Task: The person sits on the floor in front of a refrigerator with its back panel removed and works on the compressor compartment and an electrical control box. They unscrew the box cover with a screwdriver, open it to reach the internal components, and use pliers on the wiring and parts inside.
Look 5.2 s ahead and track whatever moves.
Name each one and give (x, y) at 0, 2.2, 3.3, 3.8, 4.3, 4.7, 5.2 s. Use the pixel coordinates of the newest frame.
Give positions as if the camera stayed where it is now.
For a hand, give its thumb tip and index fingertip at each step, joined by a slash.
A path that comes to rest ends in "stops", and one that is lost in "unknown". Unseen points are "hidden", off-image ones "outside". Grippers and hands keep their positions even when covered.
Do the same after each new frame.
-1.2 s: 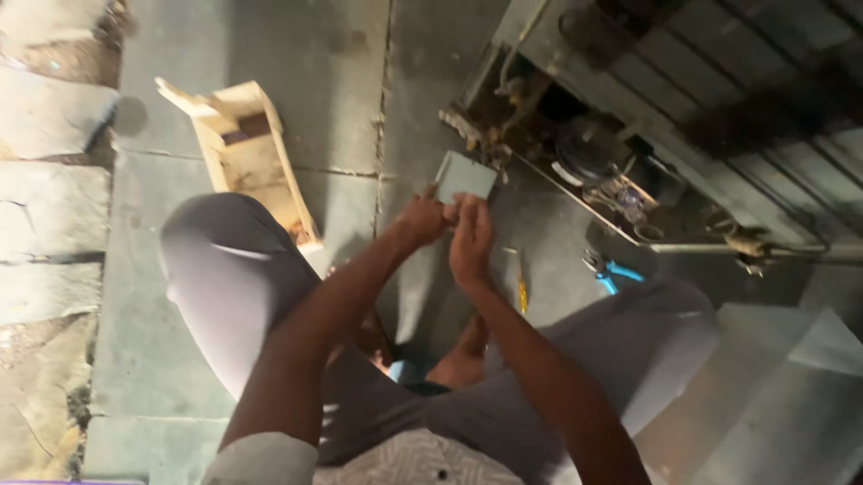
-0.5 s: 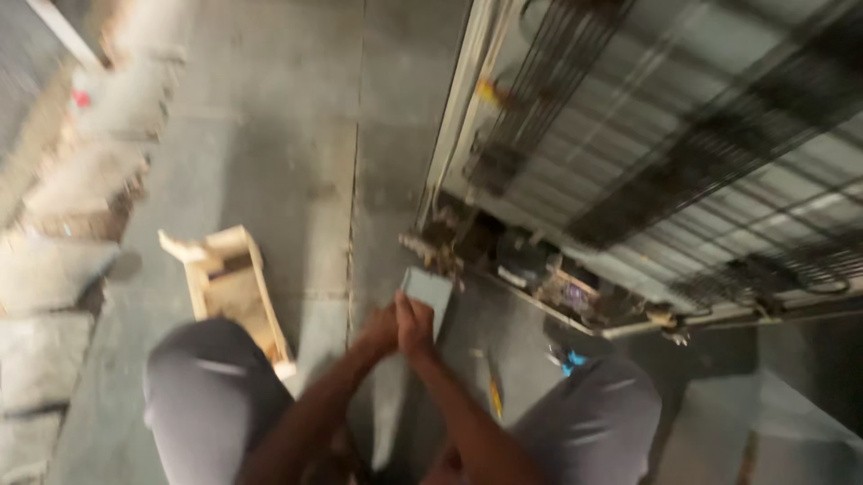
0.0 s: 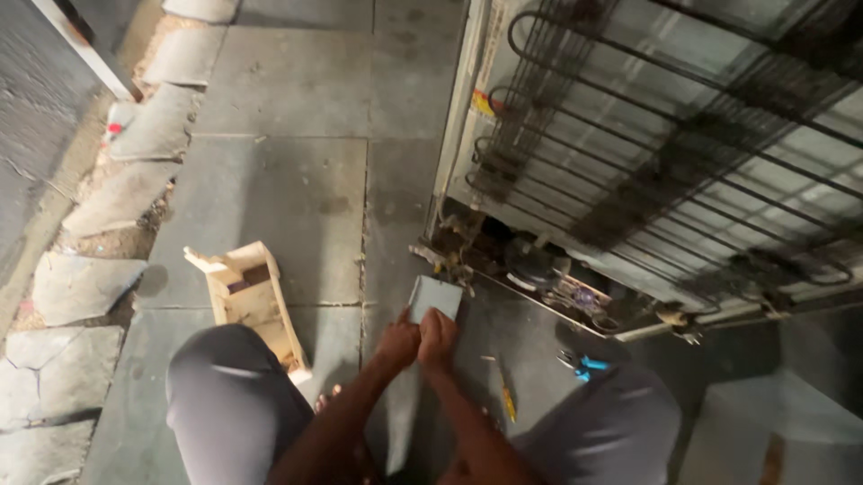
right hand: (432, 308)/(428, 327) (402, 305)/(406, 301) (405, 299)/(418, 291) (425, 310)/(431, 304) (428, 320)/(428, 313) (425, 311)/(430, 304) (424, 311)/(423, 297)

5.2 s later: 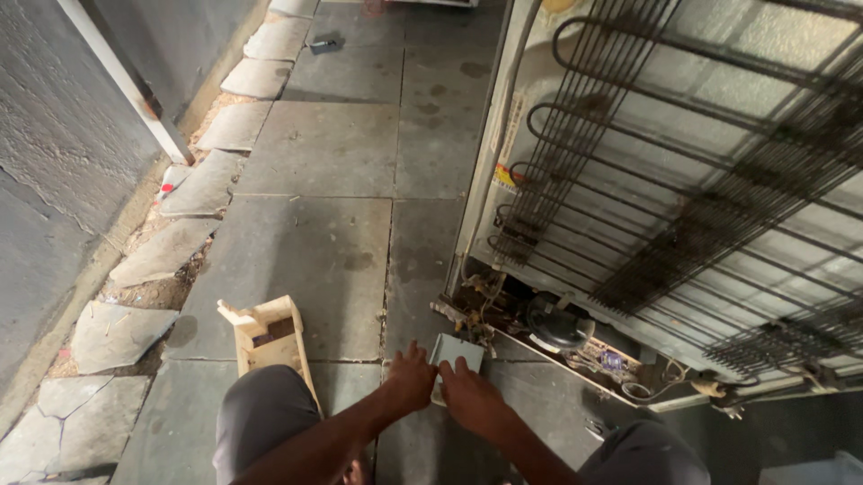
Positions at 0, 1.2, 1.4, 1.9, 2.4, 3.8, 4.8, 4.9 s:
left hand: (424, 393)/(428, 372) (447, 398)/(450, 373) (449, 390)/(445, 386) (445, 390)/(446, 376) (443, 390)/(440, 386) stops

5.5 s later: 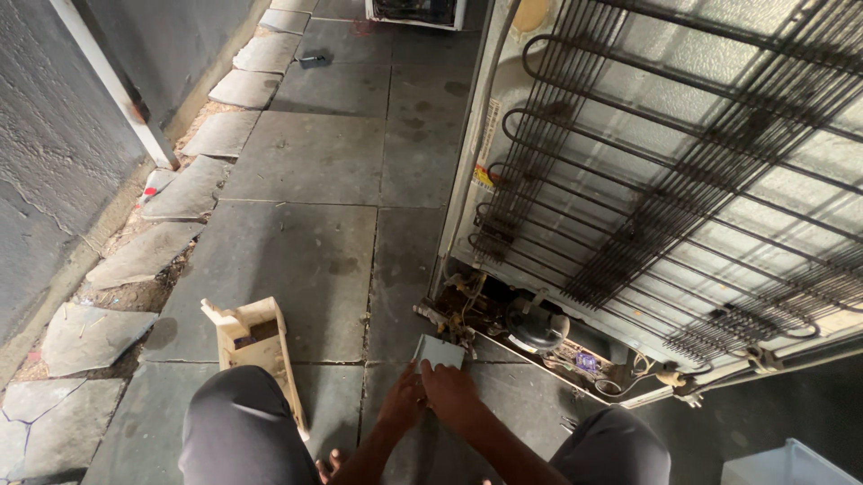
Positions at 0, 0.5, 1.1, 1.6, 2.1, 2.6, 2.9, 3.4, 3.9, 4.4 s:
right hand: (430, 399)/(430, 368) (423, 377)/(437, 363) (430, 403)/(425, 377) (429, 403)/(426, 367) (427, 400)/(435, 373) (428, 398)/(428, 383) (420, 388)/(430, 375) (426, 395)/(431, 373) stops

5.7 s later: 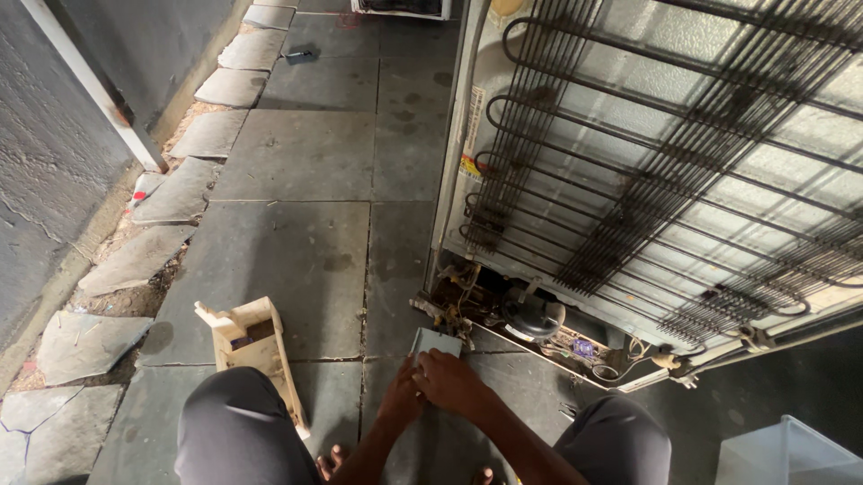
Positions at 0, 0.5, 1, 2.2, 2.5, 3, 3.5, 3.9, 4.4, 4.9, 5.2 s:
left hand: (424, 392)/(428, 385) (426, 392)/(428, 388) (426, 393)/(430, 383) (426, 392)/(431, 378) (427, 393)/(428, 388) (427, 393)/(429, 383) (426, 392)/(429, 385) (427, 392)/(429, 379) (430, 388)/(430, 368) (420, 401)/(426, 398) (416, 376)/(415, 368)
right hand: (419, 378)/(427, 369) (429, 392)/(426, 366) (425, 390)/(429, 366) (420, 384)/(428, 371) (428, 387)/(430, 374) (430, 394)/(428, 365) (429, 387)/(431, 367) (424, 389)/(422, 377) (432, 390)/(427, 373) (466, 366)/(455, 358) (475, 364)/(466, 355)

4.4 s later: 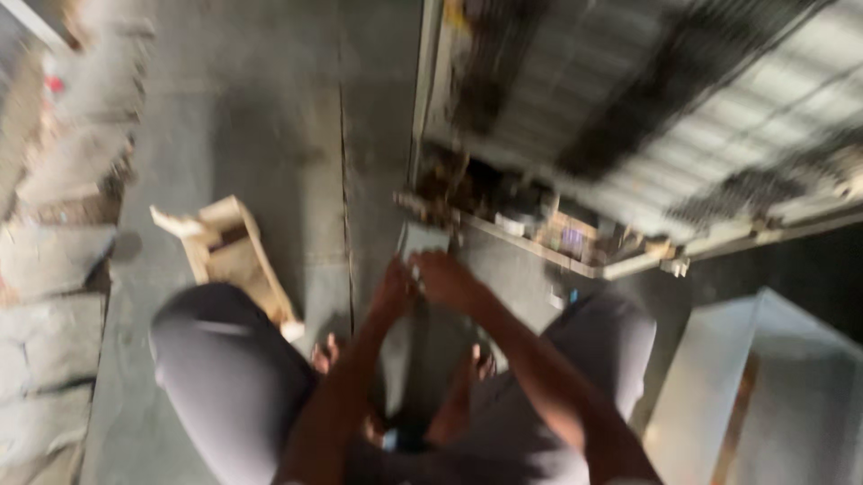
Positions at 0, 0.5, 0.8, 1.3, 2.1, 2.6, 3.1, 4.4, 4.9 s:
green-handled screwdriver: hidden (444, 263) (450, 261) (468, 245) (510, 245) (504, 251) (494, 257) (453, 225) (447, 223)
left hand: (419, 280)/(418, 260) (410, 292)/(415, 289) (404, 269)/(403, 261) (339, 207)/(352, 196) (367, 237)/(374, 235) (266, 293)/(273, 286) (233, 316)/(238, 303) (389, 319)/(397, 275) (397, 307)/(400, 288)
right hand: (420, 282)/(415, 266) (455, 259)/(443, 251) (463, 257)/(454, 248) (477, 243)/(472, 232) (518, 242)/(511, 225) (510, 251)/(504, 234) (498, 256)/(491, 241) (448, 221)/(459, 217) (444, 218)/(454, 213)

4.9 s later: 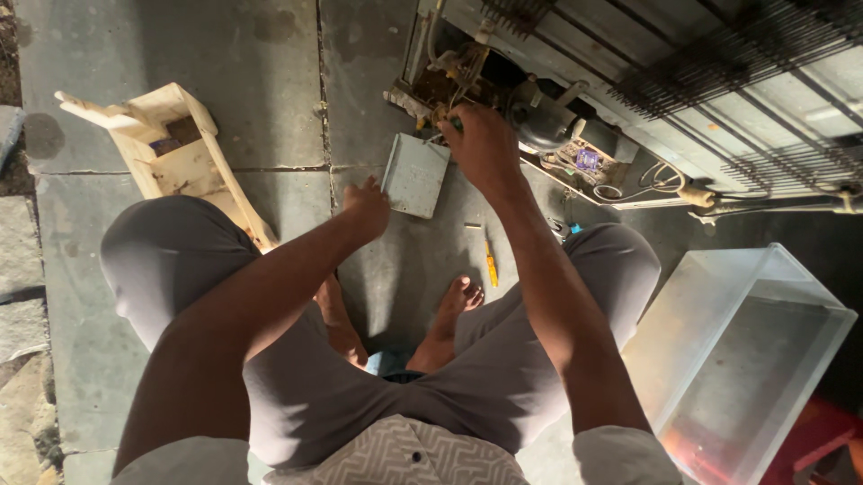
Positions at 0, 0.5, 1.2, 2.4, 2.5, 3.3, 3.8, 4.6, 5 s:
left hand: (380, 216)/(383, 195) (380, 223)/(382, 206) (383, 220)/(384, 201) (403, 167)/(401, 151) (403, 164)/(402, 148) (394, 164)/(393, 145) (392, 155)/(395, 135) (406, 138)/(404, 110) (396, 141)/(394, 116)
right hand: (441, 125)/(454, 118) (438, 125)/(450, 119) (441, 122)/(455, 122) (451, 131)/(449, 118) (448, 130)/(450, 117) (458, 118)/(455, 110) (450, 122)/(457, 119) (424, 114)/(430, 106) (425, 109)/(433, 106)

